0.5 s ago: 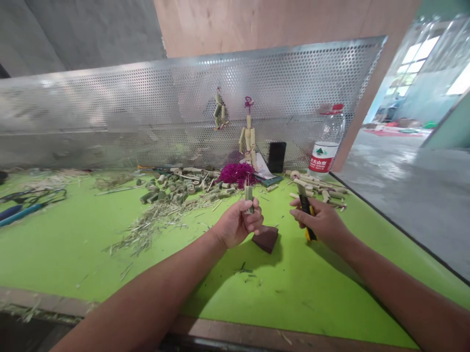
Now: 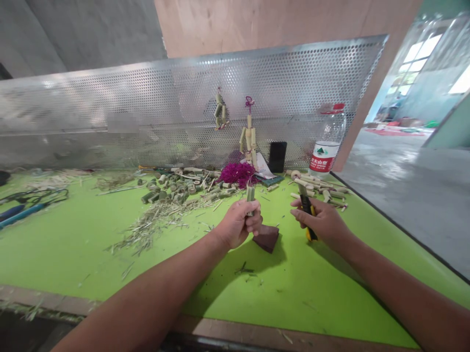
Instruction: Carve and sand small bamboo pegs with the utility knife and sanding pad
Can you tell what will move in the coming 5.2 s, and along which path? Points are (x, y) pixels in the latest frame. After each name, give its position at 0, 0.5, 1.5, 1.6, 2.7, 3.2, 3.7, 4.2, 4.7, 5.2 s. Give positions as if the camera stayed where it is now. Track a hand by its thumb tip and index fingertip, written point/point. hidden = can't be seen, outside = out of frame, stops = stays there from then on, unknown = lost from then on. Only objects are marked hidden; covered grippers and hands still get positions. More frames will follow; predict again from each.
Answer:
short green bamboo piece: (250, 198) (247, 199) (271, 213) (271, 213) (269, 215) (269, 215) (271, 216) (272, 214) (282, 225) (269, 217)
yellow and black utility knife: (308, 215) (308, 216) (289, 227) (289, 227) (286, 228) (308, 209) (292, 217) (290, 223) (317, 203) (288, 222)
left hand: (259, 204)/(254, 212) (264, 214)/(254, 207) (281, 228)/(281, 227) (280, 227)/(280, 224) (273, 227)/(272, 230) (277, 229)/(278, 231) (278, 229)/(280, 233) (278, 227)/(280, 229) (283, 232)/(285, 236) (276, 228)/(275, 229)
right hand: (291, 211)/(293, 208) (291, 211)/(292, 208) (284, 225)/(280, 224) (286, 226)/(281, 226) (287, 228)/(284, 230) (307, 204)/(307, 203) (297, 214)/(293, 216) (289, 224)/(286, 226) (314, 205)/(313, 206) (289, 222)/(285, 223)

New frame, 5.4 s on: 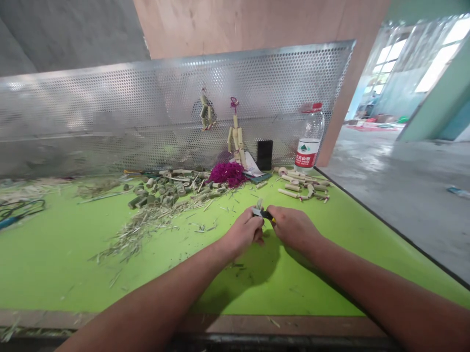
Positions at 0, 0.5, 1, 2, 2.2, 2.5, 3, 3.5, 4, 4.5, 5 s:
short green bamboo piece: (258, 208) (257, 208) (260, 210) (257, 211) (258, 209) (258, 209) (265, 215) (258, 209) (257, 209) (259, 210) (254, 206)
yellow and black utility knife: (274, 220) (286, 206) (281, 208) (291, 204) (275, 220) (276, 216) (304, 196) (276, 214) (277, 216) (295, 200) (275, 215)
left hand: (263, 220)/(261, 222) (263, 217)/(268, 213) (268, 224)/(270, 223) (264, 225)/(265, 217) (263, 224)/(262, 221) (263, 221)/(263, 221) (271, 228)/(271, 225) (264, 219)/(261, 222) (264, 217)/(263, 219) (266, 221)/(267, 225) (260, 213)/(261, 212)
right hand: (275, 219)/(271, 221) (284, 204)/(282, 204) (283, 206)/(282, 210) (287, 202)/(287, 203) (275, 219)/(273, 222) (280, 216)/(275, 217) (299, 196)/(299, 196) (277, 214)/(274, 216) (276, 215)/(275, 218) (291, 200)/(291, 201) (272, 207)/(273, 202)

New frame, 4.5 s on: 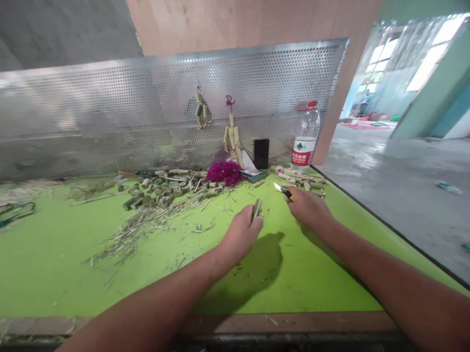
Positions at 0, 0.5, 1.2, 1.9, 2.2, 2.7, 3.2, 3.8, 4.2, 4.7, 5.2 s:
short green bamboo piece: (256, 209) (251, 206) (249, 213) (252, 216) (254, 217) (254, 218) (254, 219) (245, 206) (240, 200) (234, 192) (240, 197)
yellow and black utility knife: (292, 198) (272, 214) (285, 218) (285, 218) (285, 218) (285, 218) (285, 218) (285, 218) (278, 211) (273, 198) (272, 206)
left hand: (263, 220)/(264, 224) (257, 212)/(258, 211) (252, 218)/(252, 218) (253, 222)/(252, 224) (255, 223)/(253, 226) (257, 223)/(253, 226) (255, 226)/(253, 228) (253, 211)/(249, 213) (246, 200)/(246, 206) (239, 194)/(238, 201) (247, 203)/(245, 204)
right hand: (288, 199)/(287, 199) (269, 206)/(270, 201) (252, 156)/(271, 155) (255, 155)/(269, 153) (257, 153)/(273, 150) (268, 171)/(264, 170) unknown

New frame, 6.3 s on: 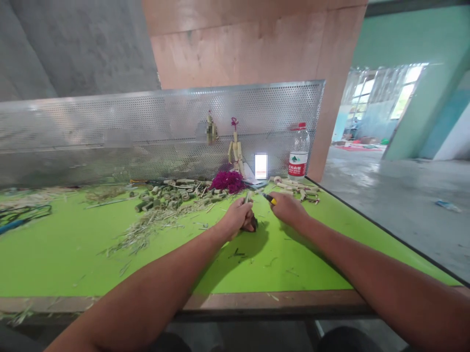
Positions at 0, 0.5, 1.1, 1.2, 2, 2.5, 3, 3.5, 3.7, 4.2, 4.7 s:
short green bamboo piece: (247, 199) (260, 201) (254, 200) (253, 200) (261, 204) (255, 199) (250, 198) (264, 203) (252, 199) stops
yellow and black utility knife: (274, 201) (281, 197) (268, 206) (271, 200) (281, 196) (269, 206) (273, 200) (287, 195) (275, 199) (277, 198) (268, 208)
left hand: (256, 205)/(255, 203) (265, 210)/(266, 206) (258, 208)/(258, 211) (259, 208)/(262, 208) (265, 215)/(267, 206) (259, 205)/(257, 206) (253, 203)/(255, 202) (266, 211)/(269, 208) (257, 205)/(261, 204) (262, 208)/(265, 205) (260, 209)/(257, 208)
right hand: (274, 202)/(270, 200) (280, 200)/(276, 199) (269, 205)/(266, 205) (274, 201)/(271, 200) (282, 198)/(278, 196) (269, 208)/(266, 207) (273, 200)/(268, 196) (287, 197)/(282, 193) (274, 200)/(271, 196) (281, 200)/(276, 199) (270, 209)/(266, 208)

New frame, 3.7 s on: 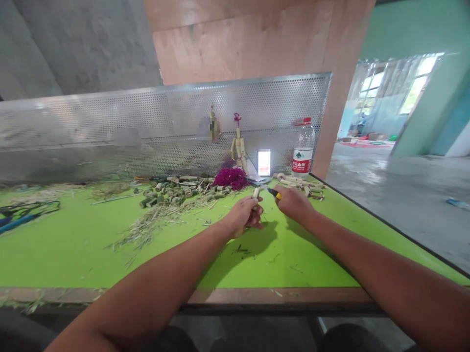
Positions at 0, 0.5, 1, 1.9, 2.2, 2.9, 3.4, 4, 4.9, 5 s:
short green bamboo piece: (256, 196) (259, 195) (256, 196) (258, 196) (267, 199) (269, 201) (257, 196) (251, 196) (269, 198) (257, 194)
yellow and black utility knife: (278, 196) (281, 195) (272, 205) (272, 204) (289, 194) (288, 195) (269, 206) (279, 198) (293, 195) (286, 196)
left hand: (260, 202)/(264, 201) (266, 205)/(268, 201) (263, 205)/(260, 204) (262, 206)/(260, 207) (269, 210)/(273, 204) (269, 210)/(273, 205) (259, 205)/(259, 207) (255, 197)/(253, 199) (268, 203)/(273, 202) (260, 202)/(263, 199)
right hand: (278, 197)/(274, 193) (284, 197)/(280, 196) (273, 206)/(270, 205) (274, 205)/(270, 203) (289, 198)/(286, 196) (288, 198)/(284, 195) (271, 208)/(266, 205) (278, 199)/(275, 197) (291, 198)/(289, 196) (285, 197)/(283, 195)

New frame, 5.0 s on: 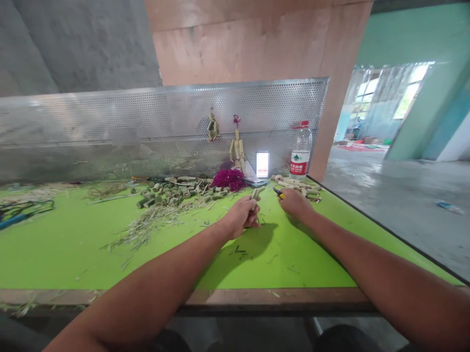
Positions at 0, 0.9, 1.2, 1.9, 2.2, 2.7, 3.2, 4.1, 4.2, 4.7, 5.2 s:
short green bamboo piece: (254, 196) (258, 198) (252, 195) (250, 194) (250, 195) (250, 194) (252, 202) stops
yellow and black utility knife: (283, 197) (281, 198) (275, 201) (276, 199) (273, 203) (273, 203) (270, 209) (268, 211) (267, 211) (263, 214) (264, 213)
left hand: (258, 203)/(261, 200) (262, 211)/(264, 204) (255, 198)/(253, 200) (252, 196)/(253, 199) (252, 197)/(254, 200) (253, 197)/(254, 200) (256, 206)/(257, 208) (252, 210)/(253, 212) (251, 210)/(252, 213) (255, 203)/(255, 208) (256, 204)/(255, 206)
right hand: (283, 197)/(280, 196) (280, 200)/(278, 199) (271, 202)/(272, 200) (265, 198)/(267, 197) (263, 204)/(263, 204) (264, 202)/(263, 200) (264, 208)/(261, 203) (259, 210)/(261, 204) (259, 211)/(262, 206) (259, 216)/(257, 212) (259, 214)/(255, 206)

